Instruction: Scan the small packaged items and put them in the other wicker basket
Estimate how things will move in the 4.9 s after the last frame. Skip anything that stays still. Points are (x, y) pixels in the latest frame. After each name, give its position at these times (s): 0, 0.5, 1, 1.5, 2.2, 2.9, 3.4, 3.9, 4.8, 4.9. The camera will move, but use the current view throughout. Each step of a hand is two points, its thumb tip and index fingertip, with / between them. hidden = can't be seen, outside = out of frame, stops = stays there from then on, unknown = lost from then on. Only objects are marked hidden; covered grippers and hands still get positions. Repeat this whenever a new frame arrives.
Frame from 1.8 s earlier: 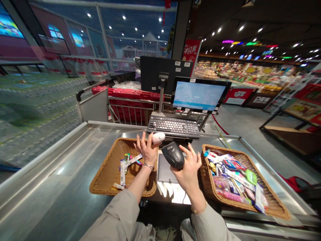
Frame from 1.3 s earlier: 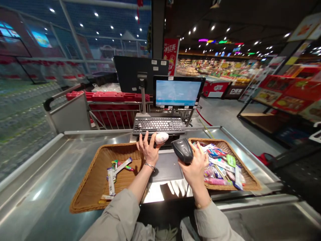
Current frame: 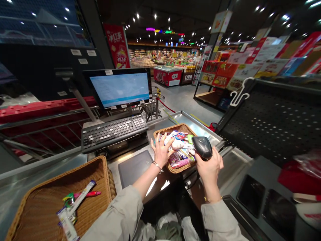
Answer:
black handheld barcode scanner: (202, 147) (205, 148) (178, 141) (147, 146) (135, 149) (141, 148) (138, 148) (138, 149) (141, 149) (141, 149)
slim pink packaged stick: (88, 194) (88, 194) (88, 194) (88, 194) (88, 194) (90, 188) (91, 184) (93, 186) (96, 189) (97, 189)
left hand: (174, 149)/(173, 139) (180, 153)/(179, 141) (153, 149)/(148, 137) (110, 167)/(102, 158) (84, 193)/(83, 181) (103, 189)/(102, 192) (91, 185)/(92, 182) unknown
right hand: (196, 152)/(206, 146) (199, 152)/(208, 147) (174, 146)/(181, 141) (143, 153)/(150, 144) (132, 157)/(138, 148) (138, 155)/(144, 147) (135, 156)/(141, 148) (135, 156)/(141, 148) (138, 157)/(144, 148) (138, 157)/(145, 148)

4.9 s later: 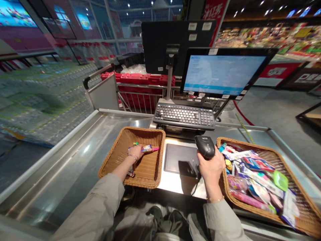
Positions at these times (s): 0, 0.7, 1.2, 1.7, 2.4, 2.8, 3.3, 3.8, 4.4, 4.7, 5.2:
black handheld barcode scanner: (205, 146) (202, 146) (193, 145) (191, 147) (195, 150) (204, 155) (245, 168) (308, 198) outside (313, 190) (247, 157)
slim pink packaged stick: (150, 149) (151, 147) (156, 133) (178, 130) (188, 130) (196, 131) (222, 140) (246, 149) (253, 147) (247, 150) (247, 150)
left hand: (143, 153)/(142, 150) (144, 148)/(144, 147) (149, 139)/(149, 136) (170, 135)/(169, 132) (180, 136)/(179, 133) (186, 137)/(185, 133) (209, 143)/(208, 139) (234, 151)/(230, 149) (246, 151)/(247, 143) (233, 146)/(233, 136) (188, 138)/(188, 131)
right hand: (199, 152)/(208, 146) (198, 151)/(205, 147) (191, 152)/(195, 146) (191, 155)/(192, 151) (196, 160)/(197, 152) (203, 164)/(205, 157) (239, 172)/(252, 169) (291, 196)/(314, 199) (310, 205)/outside (293, 189)/(316, 193) (237, 160)/(247, 158)

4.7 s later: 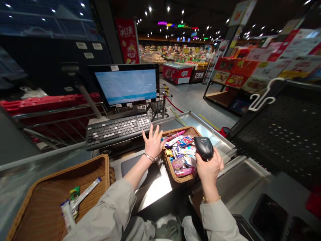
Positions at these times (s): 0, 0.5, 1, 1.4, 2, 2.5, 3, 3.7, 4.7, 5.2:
black handheld barcode scanner: (204, 147) (171, 145) (142, 152) (134, 156) (142, 155) (143, 156) (140, 155) (131, 163) (135, 165) (146, 160)
white stick sachet with blue ends: (68, 216) (68, 216) (68, 216) (68, 216) (66, 238) (91, 202) (88, 187) (96, 164) (114, 153) (124, 148)
left hand: (165, 140)/(163, 132) (129, 153)/(127, 145) (82, 182)/(86, 174) (69, 207)/(77, 202) (78, 215)/(77, 221) (85, 206)/(90, 197) (85, 191)/(87, 185) (97, 168)/(96, 163) (114, 157)/(113, 152) (124, 152)/(122, 147)
right hand: (197, 152)/(206, 148) (166, 152)/(173, 146) (137, 161)/(145, 153) (130, 166)/(137, 157) (137, 164)/(145, 154) (138, 164)/(146, 154) (136, 164)/(143, 156) (131, 171)/(133, 163) (137, 173)/(137, 168) (147, 168)/(148, 159)

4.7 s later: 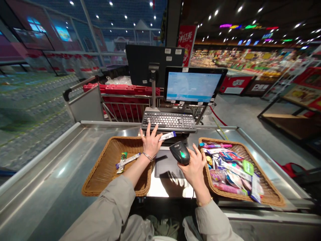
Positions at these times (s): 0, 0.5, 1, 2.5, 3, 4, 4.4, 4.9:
black handheld barcode scanner: (180, 153) (191, 153) (230, 162) (225, 153) (191, 146) (179, 145) stops
white stick sachet with blue ends: (167, 136) (175, 136) (201, 142) hidden hidden hidden hidden hidden
brown and gold stick packet: (119, 180) (119, 180) (119, 180) (119, 180) (120, 181) (121, 181) (123, 180) (131, 169)
left hand: (163, 140)/(163, 135) (171, 139)/(170, 135) (194, 144)/(194, 140) (182, 146)/(182, 140) (143, 149)/(143, 143) (116, 180)/(118, 177) (117, 180)/(118, 179) (127, 173)/(127, 170)
right hand: (180, 160)/(181, 156) (190, 160)/(193, 153) (224, 166)/(233, 163) (218, 157)/(224, 156) (186, 151)/(191, 149) (176, 151)/(179, 149) stops

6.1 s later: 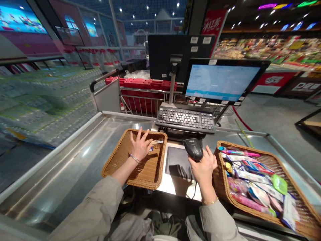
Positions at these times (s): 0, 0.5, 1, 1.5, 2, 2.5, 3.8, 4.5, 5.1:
black handheld barcode scanner: (193, 149) (193, 151) (198, 153) (199, 154) (203, 156) (228, 163) outside (247, 162) (198, 146)
brown and gold stick packet: (156, 142) (174, 136) (182, 136) (185, 136) (188, 137) (204, 141) (262, 169) (259, 172) (256, 173)
left hand: (153, 144)/(153, 141) (169, 139)/(169, 135) (177, 138)/(177, 134) (181, 138)/(180, 135) (184, 139)/(184, 135) (199, 143)/(199, 138) (261, 174)/(265, 164) (202, 147)/(204, 140) (152, 141)/(154, 136)
right hand: (190, 155)/(194, 152) (192, 157)/(193, 154) (196, 160)/(198, 155) (198, 163)/(200, 157) (202, 165)/(205, 158) (223, 169)/(229, 165) outside (238, 166)/(248, 163) (194, 151)/(200, 147)

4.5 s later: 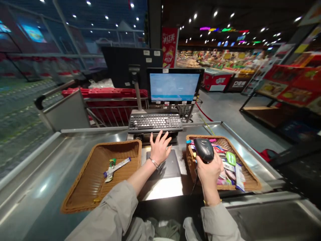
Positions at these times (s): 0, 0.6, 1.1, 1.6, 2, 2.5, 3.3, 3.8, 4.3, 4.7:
black handheld barcode scanner: (204, 149) (167, 146) (162, 145) (164, 145) (166, 144) (165, 144) (163, 149) (160, 149) stops
small green packet: (112, 162) (112, 162) (112, 162) (114, 162) (116, 162) (117, 160) (113, 164) (118, 154) (131, 144) (139, 140)
left hand: (171, 146)/(172, 139) (124, 153)/(126, 147) (111, 160)/(112, 156) (115, 164)/(114, 161) (115, 165)/(110, 162) (118, 163)/(115, 158) (110, 168)/(111, 163) (114, 160)/(113, 153) (127, 151)/(124, 143) (134, 147)/(131, 139)
right hand: (198, 154)/(205, 150) (164, 152)/(170, 147) (158, 151)/(163, 147) (162, 149)/(166, 146) (164, 149)/(167, 145) (162, 149)/(167, 146) (160, 154)/(165, 150) (159, 157)/(161, 152) (159, 157)/(161, 152) (160, 158)/(161, 155)

